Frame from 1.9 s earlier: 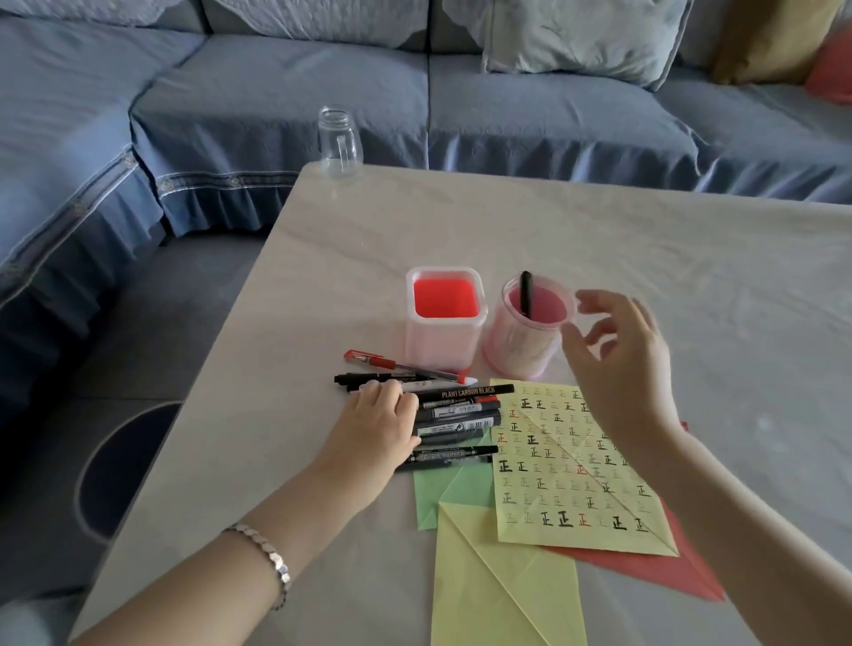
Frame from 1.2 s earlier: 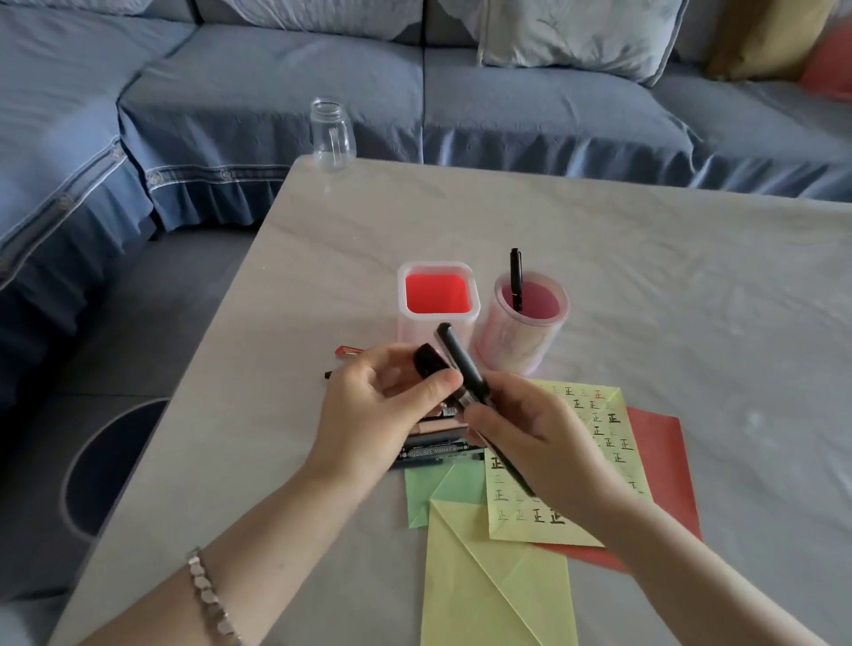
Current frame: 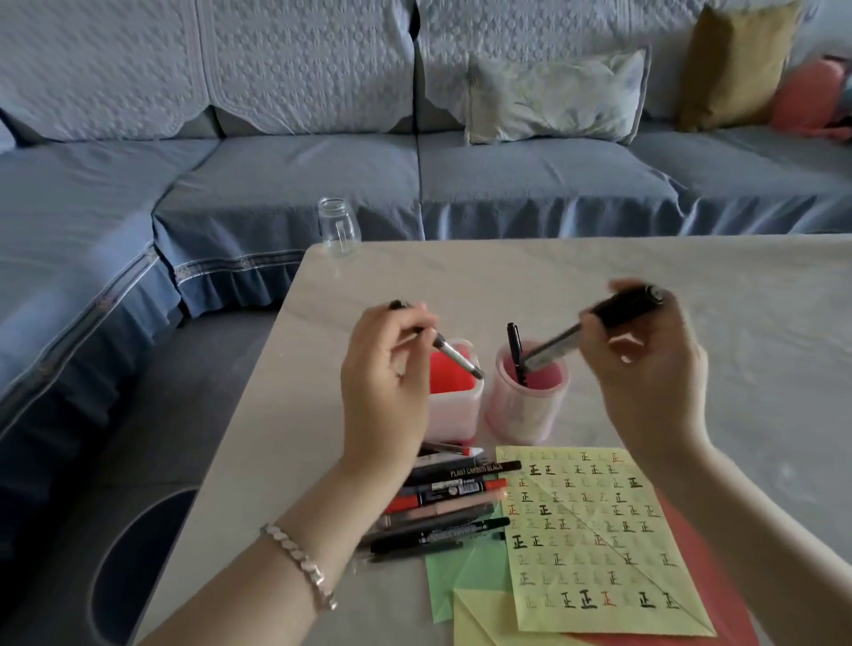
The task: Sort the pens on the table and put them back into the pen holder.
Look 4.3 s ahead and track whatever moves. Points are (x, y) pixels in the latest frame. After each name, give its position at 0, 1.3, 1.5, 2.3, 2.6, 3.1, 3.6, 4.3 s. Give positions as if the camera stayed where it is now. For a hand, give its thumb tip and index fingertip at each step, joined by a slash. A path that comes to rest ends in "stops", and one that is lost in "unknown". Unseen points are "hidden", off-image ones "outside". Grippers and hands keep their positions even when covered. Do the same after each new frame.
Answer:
thick black marker with gray barrel: (592, 324) (511, 370) stops
black-capped gel pen: (439, 342) (420, 384) stops
pair of black and gray markers: (433, 531) (423, 545) (425, 533) (464, 517) (468, 558) (435, 444) (454, 420) (413, 408)
clear gel pen: (426, 550) hidden hidden (456, 471) (480, 510) (581, 367) (550, 381) (553, 362)
left hand: (432, 332)/(438, 317) (419, 581)/(400, 540) (442, 544)/(425, 512) (477, 457)/(499, 460) (503, 489)/(518, 509) (451, 435)/(450, 460) (477, 417)/(477, 440) (432, 405)/(434, 425)
right hand: (575, 322)/(593, 298) (460, 544)/(466, 536) (472, 523)/(471, 527) (499, 485)/(451, 512) (474, 443)/(473, 472) (606, 325)/(604, 331) (521, 371)/(545, 324) (538, 364)/(535, 367)

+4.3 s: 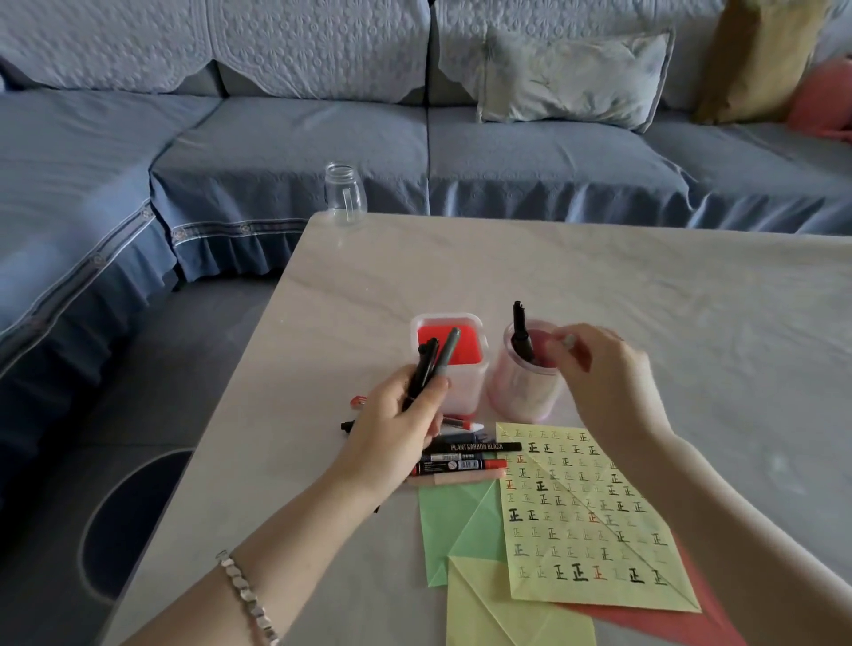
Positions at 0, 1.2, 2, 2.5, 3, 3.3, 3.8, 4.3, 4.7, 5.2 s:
pair of black and gray markers: (425, 376) (609, 318) (564, 355) stops
clear gel pen: (566, 341) (473, 357) stops
long black pen with lettering: (466, 448) (466, 448) (441, 467) (516, 498) (517, 479) (665, 341) (565, 332) (559, 334) stops
red-capped marker: (453, 465) (453, 465) (441, 477) (522, 449) (527, 491) (640, 375) (567, 351) (561, 355) stops
bunch of pink and gray pens: (455, 477) (455, 477) (455, 477) (455, 477) (479, 476) (491, 475) (453, 473) (437, 480) (418, 495) (458, 439)
left hand: (442, 375)/(441, 396) (430, 436)/(434, 417) (435, 507)/(421, 469) (492, 438)/(501, 419) (527, 421)/(525, 422) (488, 443)/(489, 433) (425, 525)/(420, 468) (416, 500)/(405, 492) (421, 490)/(424, 479) (470, 413)/(477, 399)
right hand: (551, 342)/(546, 345) (604, 291)/(604, 295) (452, 514)/(444, 458) (502, 442)/(497, 479) (499, 468)/(497, 479) (617, 336)/(614, 350) (542, 349)/(544, 356) (467, 508)/(453, 481) (434, 504)/(436, 505) (464, 476)/(461, 503)

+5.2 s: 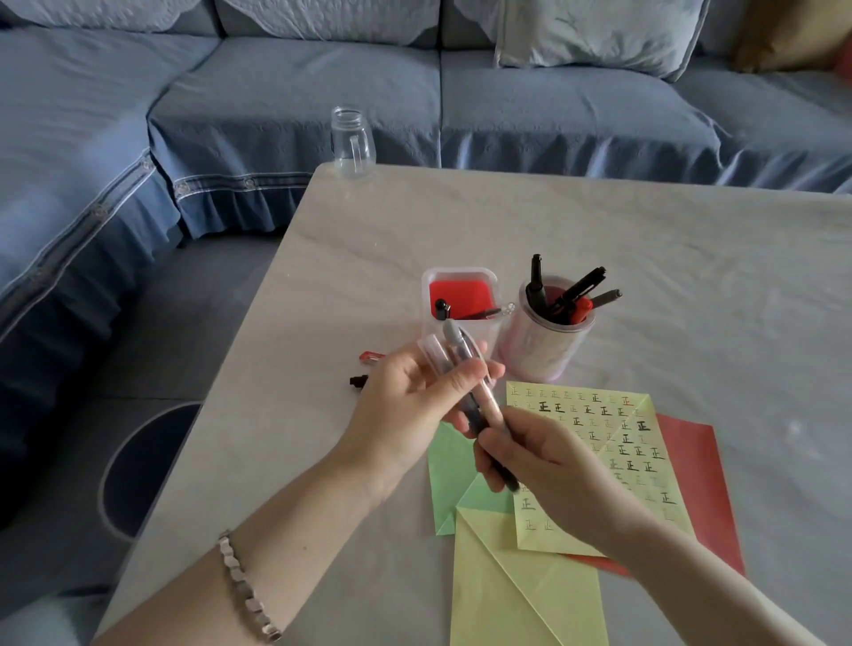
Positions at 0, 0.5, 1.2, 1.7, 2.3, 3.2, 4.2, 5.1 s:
bunch of pink and gray pens: (473, 393) (441, 267) (436, 285) stops
bunch of blue and white pens: (430, 402) (423, 405) (409, 436) (473, 414) (495, 412) (496, 289) (480, 307) (480, 307)
pen with translucent white cap: (398, 418) (398, 418) (398, 418) (398, 418) (398, 418) hidden hidden (431, 378)
black marker: hidden hidden (387, 394) (387, 394) (387, 394) (387, 394) (387, 394) (436, 388)
left hand: (487, 365)/(494, 352) (456, 258)/(455, 253) (351, 400)/(364, 385) (443, 396)/(458, 369) (511, 379)/(530, 376) (491, 325)/(473, 262) (405, 432)/(397, 388) (416, 383)/(415, 356)
right hand: (476, 431)/(473, 456) (468, 396)/(454, 374) (458, 491)/(459, 444) (463, 428)/(451, 446) (470, 415)/(476, 455) (510, 289)/(496, 267) (466, 371)/(457, 361) (422, 392)/(438, 412)

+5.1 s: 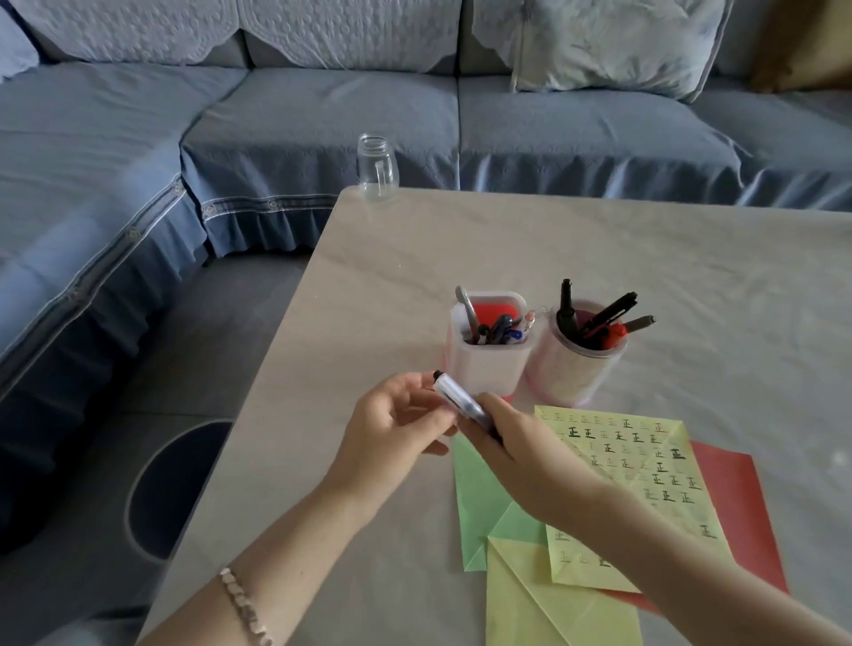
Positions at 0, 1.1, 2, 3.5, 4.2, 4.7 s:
pen with translucent white cap: (465, 404) (487, 300) (472, 302) stops
black marker: (471, 414) (639, 286) (596, 319) stops
red gel pen: (425, 391) (425, 391) (425, 391) (573, 459) (529, 242) (507, 292)
slim black pen: (438, 411) (438, 411) (438, 411) (567, 430) (673, 334) (681, 294)
left hand: (449, 408)/(448, 381) (483, 325)/(496, 303) (427, 378)/(426, 332) (545, 387)/(561, 397) (483, 187)/(504, 167) (490, 288)/(502, 249)
right hand: (454, 417)/(473, 438) (609, 294)/(606, 289) (519, 410)/(499, 405) (518, 402)/(540, 449) (649, 329)/(630, 313) (651, 302)/(716, 231)

